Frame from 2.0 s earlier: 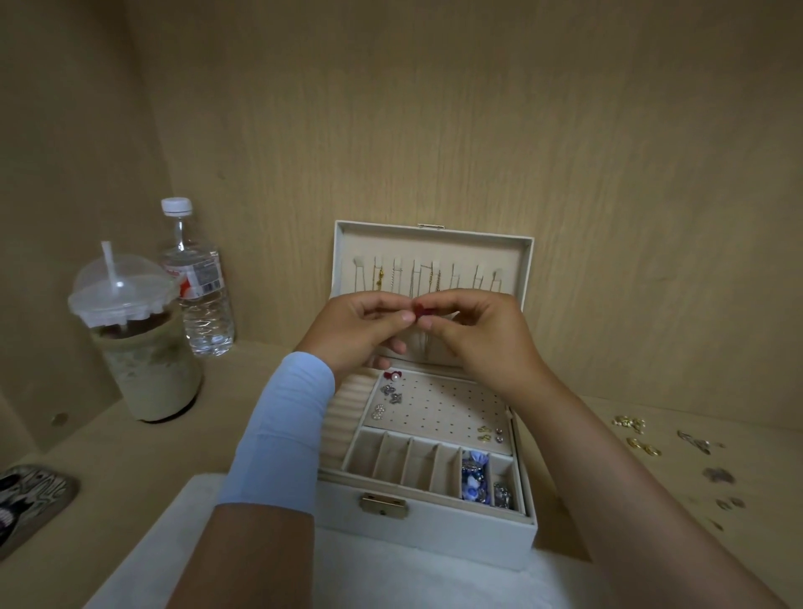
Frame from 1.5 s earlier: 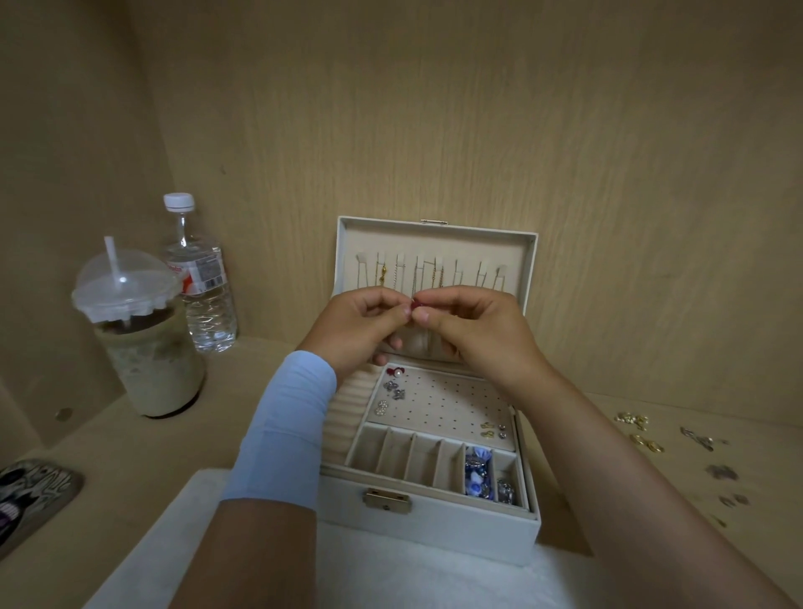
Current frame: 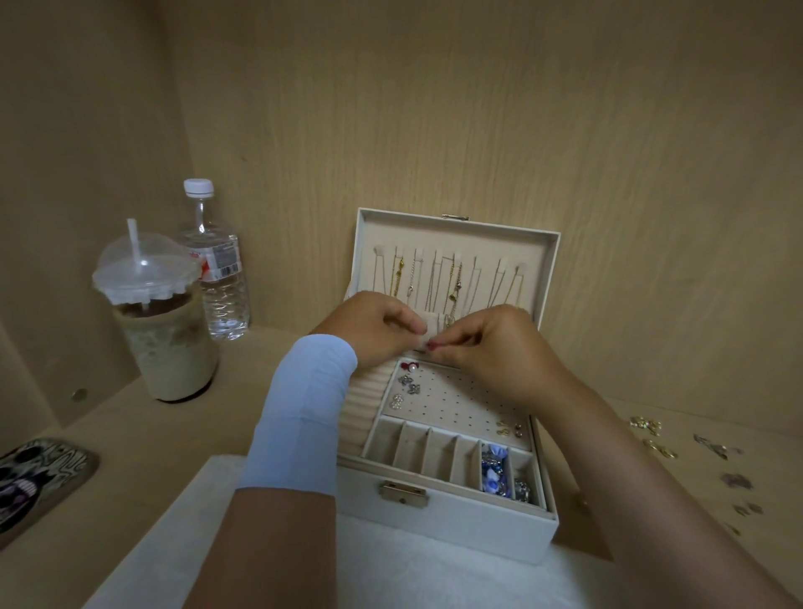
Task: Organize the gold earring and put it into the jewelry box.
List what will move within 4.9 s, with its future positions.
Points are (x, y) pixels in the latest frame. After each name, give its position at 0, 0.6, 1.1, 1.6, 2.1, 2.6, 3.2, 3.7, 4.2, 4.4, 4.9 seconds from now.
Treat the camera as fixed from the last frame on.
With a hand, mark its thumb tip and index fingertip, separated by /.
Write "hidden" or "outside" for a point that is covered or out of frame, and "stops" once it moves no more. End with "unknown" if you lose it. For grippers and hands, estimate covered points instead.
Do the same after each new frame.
red and pearl stud earring: (429, 347) (418, 372) (423, 373) (423, 373) (423, 373) (423, 373) hidden hidden hidden hidden hidden
amber bead drop earring: hidden hidden hidden (604, 409) (609, 405) (609, 354) (489, 390) (466, 449) (474, 450) (466, 466) (466, 478)
amber bead drop earring: hidden hidden hidden hidden hidden (591, 362) (443, 382) (435, 384) (439, 382) (439, 384) (447, 390)
left hand: (419, 337)/(429, 331) (408, 361)/(423, 357) (436, 330)/(442, 338) (601, 389)/(606, 392) (574, 399)/(566, 402) (591, 371)/(589, 356) (444, 394)/(467, 378) (437, 390)/(461, 372) (442, 388)/(456, 371) (443, 389)/(456, 369) (449, 396)/(456, 379)
right hand: (428, 352)/(427, 341) (424, 370)/(411, 369) (470, 328)/(461, 327) (615, 396)/(594, 390) (610, 408)/(591, 395) (606, 368)/(603, 352) (491, 402)/(476, 375) (472, 462)/(457, 441) (484, 463)/(466, 441) (467, 469)/(452, 460) (456, 467)/(464, 469)

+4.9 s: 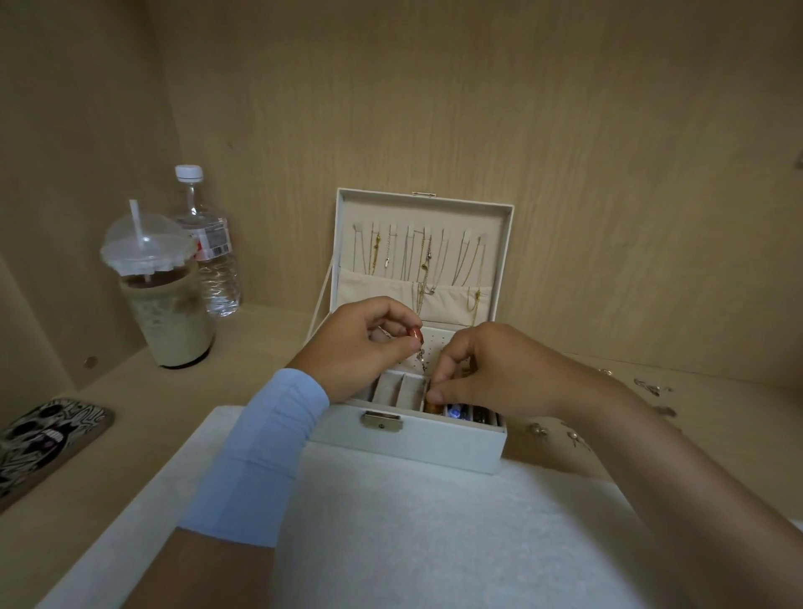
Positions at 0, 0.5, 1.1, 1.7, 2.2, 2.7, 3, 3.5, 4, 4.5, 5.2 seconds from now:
amber bead drop earring: (417, 337) (419, 340) (419, 340) (445, 369) (447, 361) (435, 376) (436, 390) stops
red and gold heart stud: (543, 403) (543, 403) (543, 403) (543, 403) (543, 403) (543, 403) (543, 403) (543, 403) (543, 403) (543, 403) (563, 389)
red and gold heart stud: (536, 403) (536, 403) (536, 403) (536, 403) (536, 403) (536, 403) (536, 403) (536, 403) (536, 403) (542, 398) (550, 392)
left hand: (418, 342)/(424, 326) (421, 344)/(427, 330) (418, 345)/(425, 329) (444, 380)/(450, 362) (416, 354)/(430, 350) (424, 377)/(429, 374) (428, 378)/(432, 371) (433, 376)/(441, 376) (468, 349)/(475, 350) (544, 402)/(534, 392) (545, 401)/(545, 401)
right hand: (424, 396)/(430, 397) (432, 403)/(431, 396) (436, 403)/(409, 377) (455, 354)/(441, 347) (441, 349)/(438, 333) (429, 362)/(427, 361) (434, 378)/(434, 381) (439, 388)/(431, 393) (530, 335)/(521, 333) (562, 406)/(549, 392) (572, 388)/(571, 388)

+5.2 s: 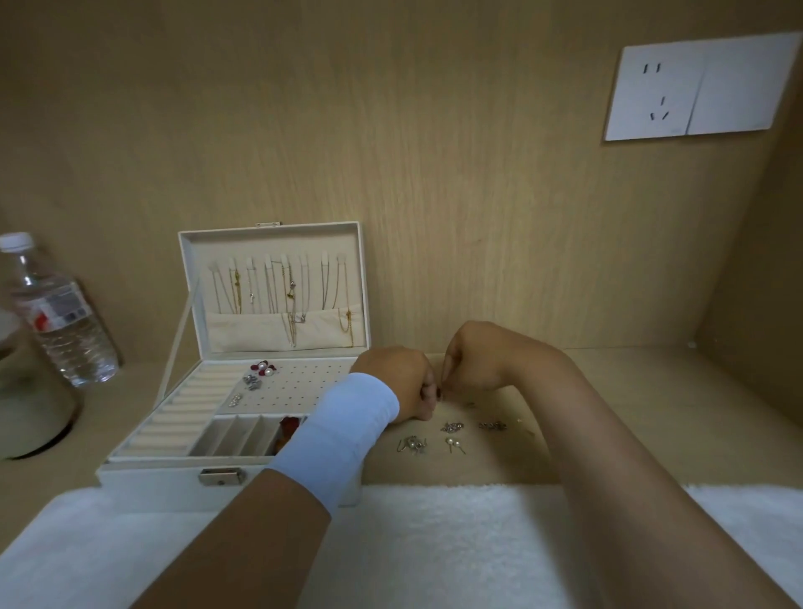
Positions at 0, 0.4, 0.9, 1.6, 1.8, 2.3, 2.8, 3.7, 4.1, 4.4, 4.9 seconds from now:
red and gold heart stud: (440, 394) (426, 358) (321, 362) (234, 341) (233, 336) (275, 353) (268, 374) (272, 379) stops
red and gold heart stud: (432, 399) (384, 385) (311, 364) (273, 358) (262, 357) (236, 353) (227, 332) (248, 335) (246, 331) (244, 333) (243, 324)
left hand: (425, 410)/(427, 409) (411, 363)/(409, 365) (305, 367)/(317, 365) (227, 346)/(230, 347) (237, 344)/(233, 343) (231, 340)/(233, 341) (216, 324)/(221, 328) (231, 338)/(242, 334) (236, 334)/(246, 330) (236, 330)/(244, 345) (233, 327)/(250, 331)
right hand: (447, 392)/(445, 392) (430, 361)/(428, 359) (322, 370)/(314, 359) (226, 332)/(230, 329) (224, 347)/(227, 329) (270, 352)/(267, 350) (263, 371)/(268, 370) (245, 347)/(243, 317) (244, 337)/(243, 330) (249, 333)/(238, 327) (237, 326)/(235, 320)

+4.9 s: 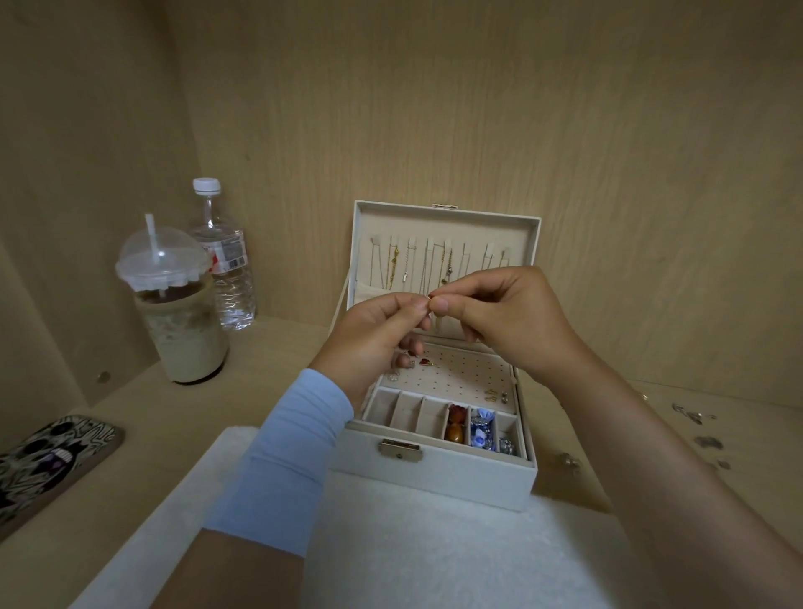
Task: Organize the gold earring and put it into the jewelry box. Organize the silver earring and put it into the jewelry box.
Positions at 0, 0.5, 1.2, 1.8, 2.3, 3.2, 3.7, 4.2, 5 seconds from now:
red and gold heart stud: (429, 303) (440, 327) (433, 366) (435, 368) stops
gold stud earring: hidden hidden hidden (593, 413) (597, 412) (609, 363) (513, 343) (417, 325) (411, 360)
gold stud earring: hidden hidden hidden (576, 408) (581, 399) (588, 385) (487, 342) hidden hidden
left hand: (421, 304)/(438, 311) (420, 323)/(428, 332) (419, 357)/(435, 358) (469, 346)/(481, 337) (569, 389)/(573, 386) (573, 378)/(583, 383) (485, 345)/(497, 342) (412, 331)/(417, 332) (385, 309)/(402, 316)
right hand: (435, 304)/(432, 297) (442, 331)/(440, 322) (435, 364)/(438, 372) (537, 317)/(534, 330) (588, 412)/(579, 399) (593, 374)/(588, 364) (504, 348)/(493, 335) (416, 327)/(419, 325) (411, 356)/(416, 357)

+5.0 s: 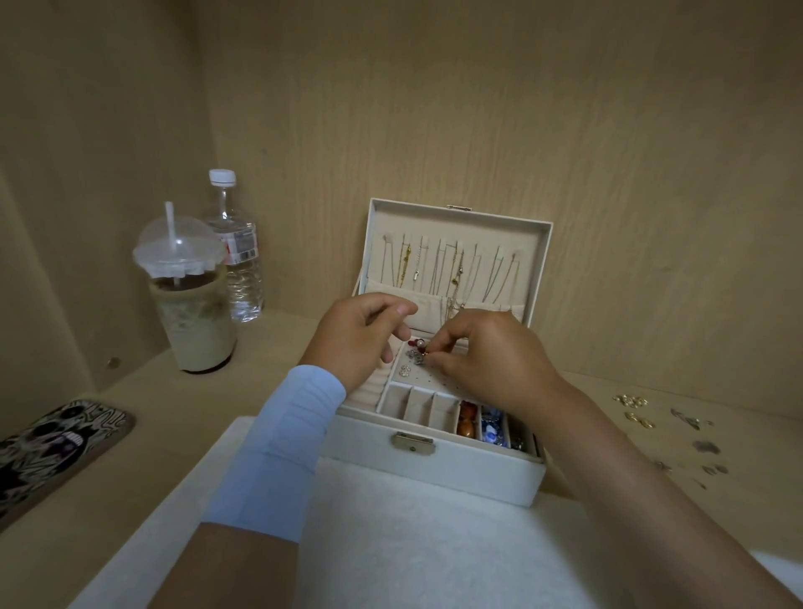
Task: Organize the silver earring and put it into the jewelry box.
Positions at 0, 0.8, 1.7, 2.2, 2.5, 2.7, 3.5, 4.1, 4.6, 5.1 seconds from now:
gold stud earring: (427, 355) (458, 363) stops
gold stud earring: hidden (428, 320) (458, 310) (479, 343) (473, 369) (468, 369) (475, 376) stops
silver stud earring: (609, 455) (609, 455) (609, 455) (609, 455) (609, 455) (609, 455) (609, 455) (609, 455) (616, 431) (616, 396)
silver stud earring: (599, 453) (599, 453) (599, 453) (599, 453) (599, 453) (599, 453) (599, 453) (599, 453) (602, 442) (603, 405)
left hand: (400, 305)/(416, 312) (421, 322)/(431, 317) (453, 310)/(468, 317) (451, 342)/(468, 344) (446, 367)/(473, 364) (445, 369)/(470, 362) (450, 367)/(476, 362) (604, 423)/(612, 422) (616, 448)/(610, 439) (611, 406)/(608, 413)
right hand: (424, 353)/(428, 354) (458, 363)/(458, 362) (458, 319)/(455, 307) (484, 347)/(479, 342) (474, 370)/(476, 366) (469, 367)/(474, 368) (489, 348)/(483, 360) (639, 447)/(628, 440) (636, 432)/(636, 437) (631, 403)/(629, 406)

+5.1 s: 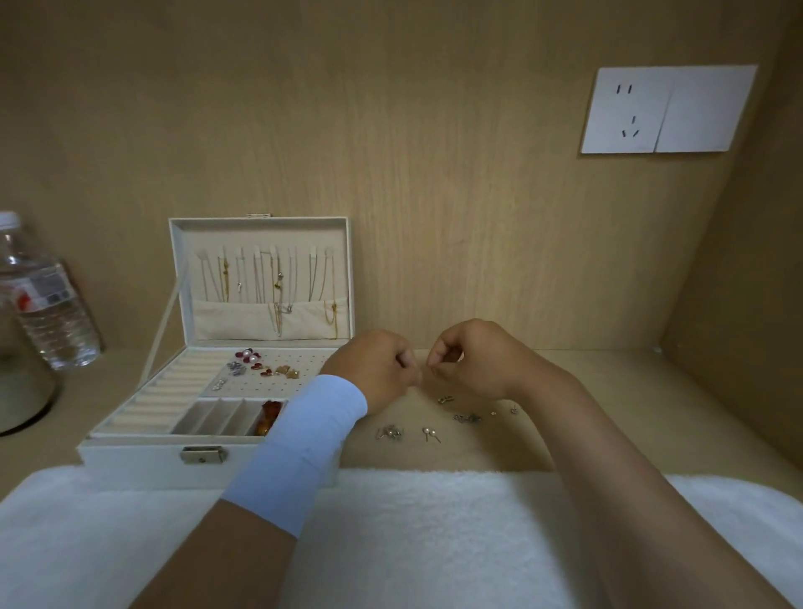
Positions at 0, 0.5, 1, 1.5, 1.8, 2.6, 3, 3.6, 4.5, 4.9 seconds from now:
silver stud earring: (429, 364) (348, 334) (275, 294) (271, 290) (276, 299) (291, 366) (292, 367) (292, 367) hidden hidden
silver stud earring: (418, 374) (340, 333) hidden hidden hidden (275, 311) (285, 306) (282, 295) (306, 364) (310, 367)
left hand: (417, 374)/(414, 381) (343, 329)/(343, 334) (276, 300)/(286, 304) (268, 287)/(277, 292) (276, 297)/(283, 300) (270, 306)/(278, 308) (282, 302)/(288, 301) (280, 295)/(289, 298) (308, 360)/(310, 359) (306, 361)/(310, 363)
right hand: (436, 368)/(431, 371) (354, 338)/(354, 333) (282, 297)/(280, 294) (285, 293)/(283, 284) (295, 303)/(293, 297) (298, 366)/(297, 368) (293, 321)/(293, 300) (285, 299)/(281, 288) (313, 370)/(310, 365) (318, 370)/(313, 368)

